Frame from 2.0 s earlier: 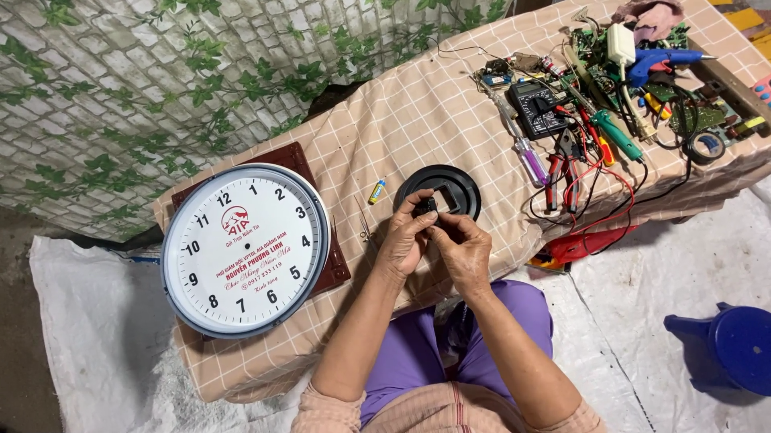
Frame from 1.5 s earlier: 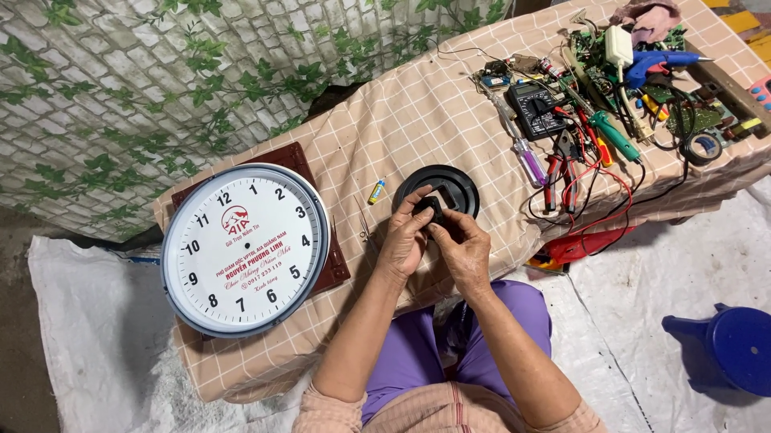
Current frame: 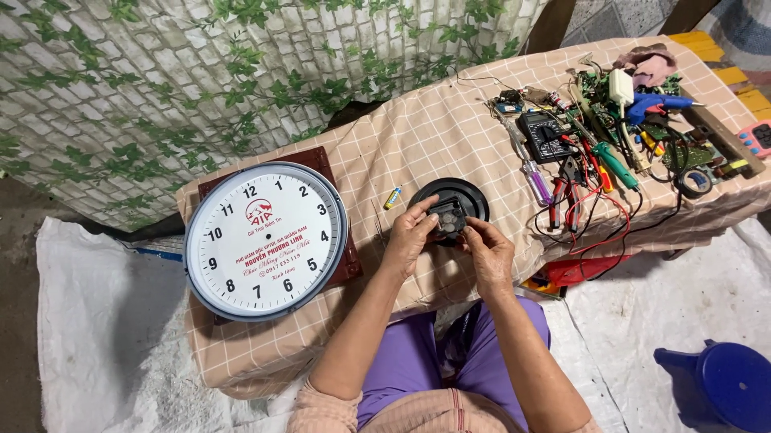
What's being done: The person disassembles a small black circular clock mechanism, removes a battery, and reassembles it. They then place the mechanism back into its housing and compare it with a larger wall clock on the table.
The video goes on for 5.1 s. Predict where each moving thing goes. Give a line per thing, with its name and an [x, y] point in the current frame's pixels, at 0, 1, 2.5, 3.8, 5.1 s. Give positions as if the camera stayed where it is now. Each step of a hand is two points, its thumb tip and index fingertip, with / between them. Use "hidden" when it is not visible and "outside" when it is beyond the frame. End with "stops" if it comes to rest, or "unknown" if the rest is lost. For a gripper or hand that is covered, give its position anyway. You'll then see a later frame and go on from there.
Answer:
small black square clock movement: [447, 219] [470, 219] [457, 221] [453, 221] [450, 223]
left hand: [436, 217]/[433, 195] [455, 239]/[444, 197] [444, 234]/[413, 213] [449, 229]/[447, 205] [446, 235]/[452, 212]
right hand: [467, 228]/[469, 219] [488, 221]/[494, 213] [474, 228]/[480, 222] [479, 233]/[480, 222] [469, 241]/[467, 226]

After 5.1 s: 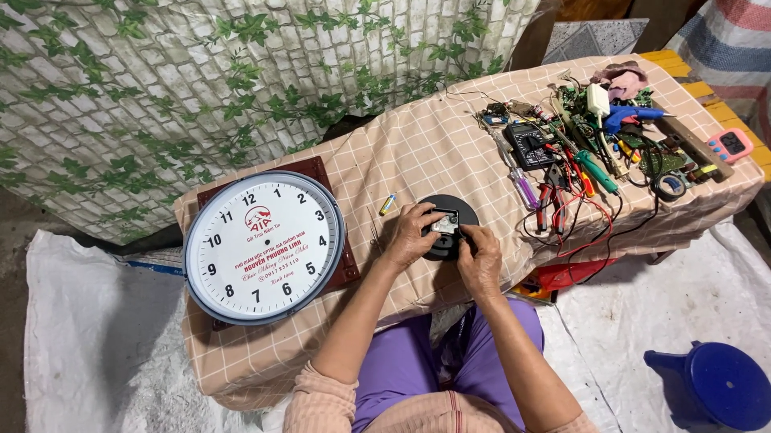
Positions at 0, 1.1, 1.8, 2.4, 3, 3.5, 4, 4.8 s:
small black square clock movement: [443, 226] [445, 226] [445, 226] [446, 227] hidden hidden [445, 219] [446, 207]
round black plastic housing: [445, 227] [445, 227] [445, 227] [444, 230] [440, 228] [440, 225] [445, 224] [442, 212]
left hand: [439, 237]/[444, 215] [438, 233]/[438, 211] [437, 227]/[436, 209] [440, 229]/[439, 211] [454, 253]/[458, 214] [458, 246]/[454, 213] [451, 228]/[444, 210] [423, 220]/[431, 216]
right hand: [462, 243]/[460, 228] [455, 246]/[452, 226] [457, 240]/[457, 225] [456, 221]/[476, 214] [473, 240]/[487, 228] [474, 235]/[480, 232] [465, 232]/[472, 222] [441, 239]/[440, 225]

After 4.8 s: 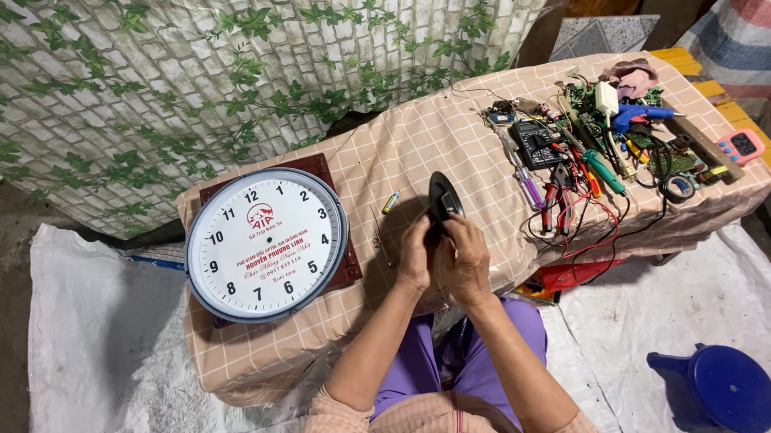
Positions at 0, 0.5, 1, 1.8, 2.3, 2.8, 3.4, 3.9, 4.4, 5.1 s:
small black square clock movement: [449, 204] [442, 217] [448, 223] stops
round black plastic housing: [446, 209] [443, 215] [448, 222] [447, 219] [443, 220] [445, 221] stops
left hand: [426, 218]/[434, 213] [427, 218]/[427, 225] [442, 213]/[415, 225] [412, 209]/[424, 210] [434, 224]/[432, 218] [432, 230]/[431, 223] [428, 235]/[429, 228] [413, 236]/[423, 232] [437, 229]/[426, 236] [444, 222]/[435, 210]
right hand: [444, 237]/[443, 223] [434, 251]/[433, 239] [453, 232]/[457, 219] [452, 227]/[453, 219] [444, 229]/[452, 214] [440, 233]/[452, 214] [435, 236]/[450, 216] [434, 238]/[449, 216] [434, 248]/[454, 216] [453, 226]/[455, 222]

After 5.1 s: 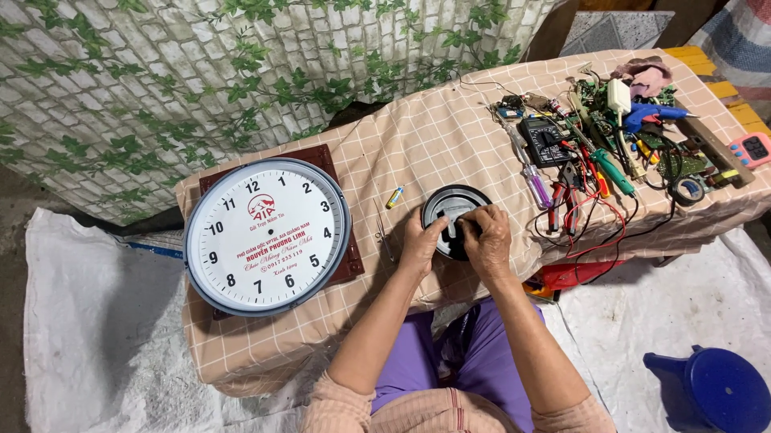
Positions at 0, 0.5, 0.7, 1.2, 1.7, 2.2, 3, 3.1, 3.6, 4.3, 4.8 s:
small black square clock movement: [455, 221] [456, 212] [460, 209] stops
left hand: [452, 220]/[442, 207] [447, 209]/[437, 195] [448, 205]/[435, 191] [451, 201]/[451, 186] [457, 213]/[451, 190] [453, 211]/[448, 188] [454, 206]/[453, 206] [451, 201]/[447, 201] [453, 210]/[450, 205] [435, 183]/[432, 184] [451, 197]/[439, 196]
right hand: [461, 224]/[463, 220] [479, 227]/[481, 218] [474, 232]/[480, 220] [471, 229]/[481, 211] [471, 231]/[480, 213] [472, 235]/[479, 213] [471, 237]/[476, 221] [472, 237]/[477, 223] stops

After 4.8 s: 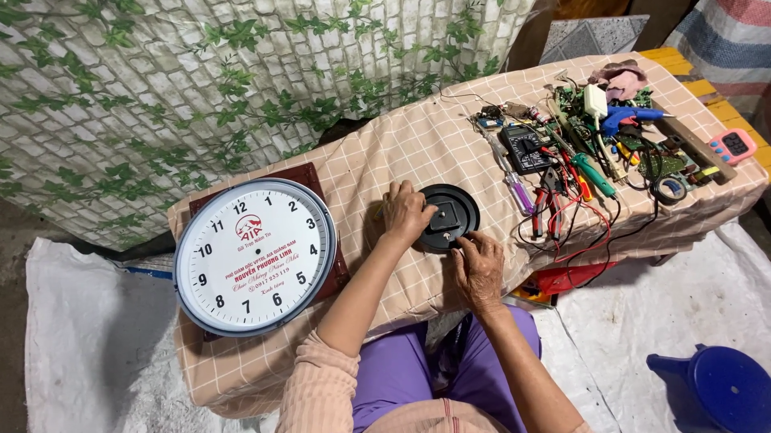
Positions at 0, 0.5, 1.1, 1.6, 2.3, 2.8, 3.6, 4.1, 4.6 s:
left hand: [432, 207]/[421, 207] [429, 197]/[421, 202] [425, 242]/[414, 208] [424, 241]/[416, 211] [442, 247]/[423, 211] [437, 246]/[424, 212] [432, 250]/[424, 211] [431, 249]/[424, 214] [439, 246]/[422, 213]
right hand: [452, 249]/[455, 237] [452, 247]/[456, 235] [430, 208]/[433, 204] [432, 206]/[433, 204] [461, 236]/[461, 235] [435, 233]/[439, 221] [437, 227]/[441, 217] [432, 215]/[432, 208] [432, 207]/[435, 201]

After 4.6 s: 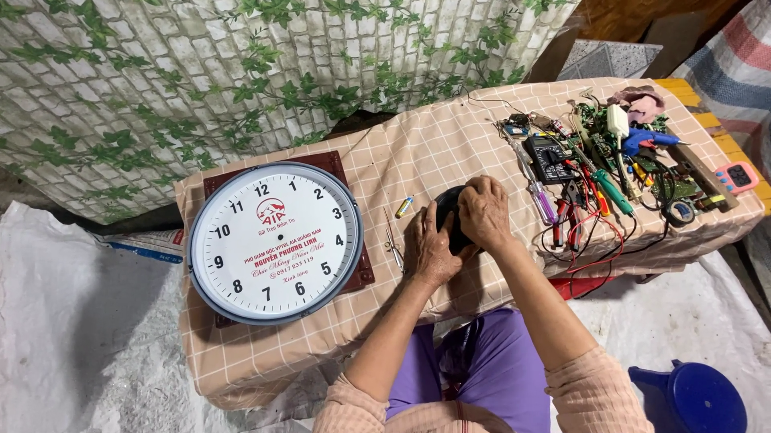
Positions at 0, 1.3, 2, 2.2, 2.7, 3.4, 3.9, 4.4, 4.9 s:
left hand: [467, 249]/[452, 214] [482, 247]/[457, 210] [477, 249]/[446, 212] [475, 248]/[446, 212] [479, 247]/[453, 210] [468, 234]/[458, 204] [469, 231]/[460, 207] [475, 239]/[454, 207] [455, 277]/[440, 244]
right hand: [460, 209]/[464, 203] [465, 193]/[465, 191] [462, 210]/[468, 207] [460, 212]/[462, 210] [472, 193]/[474, 193] [487, 251]/[492, 236] [485, 265]/[493, 241] [478, 268]/[491, 242] [482, 278]/[490, 255]

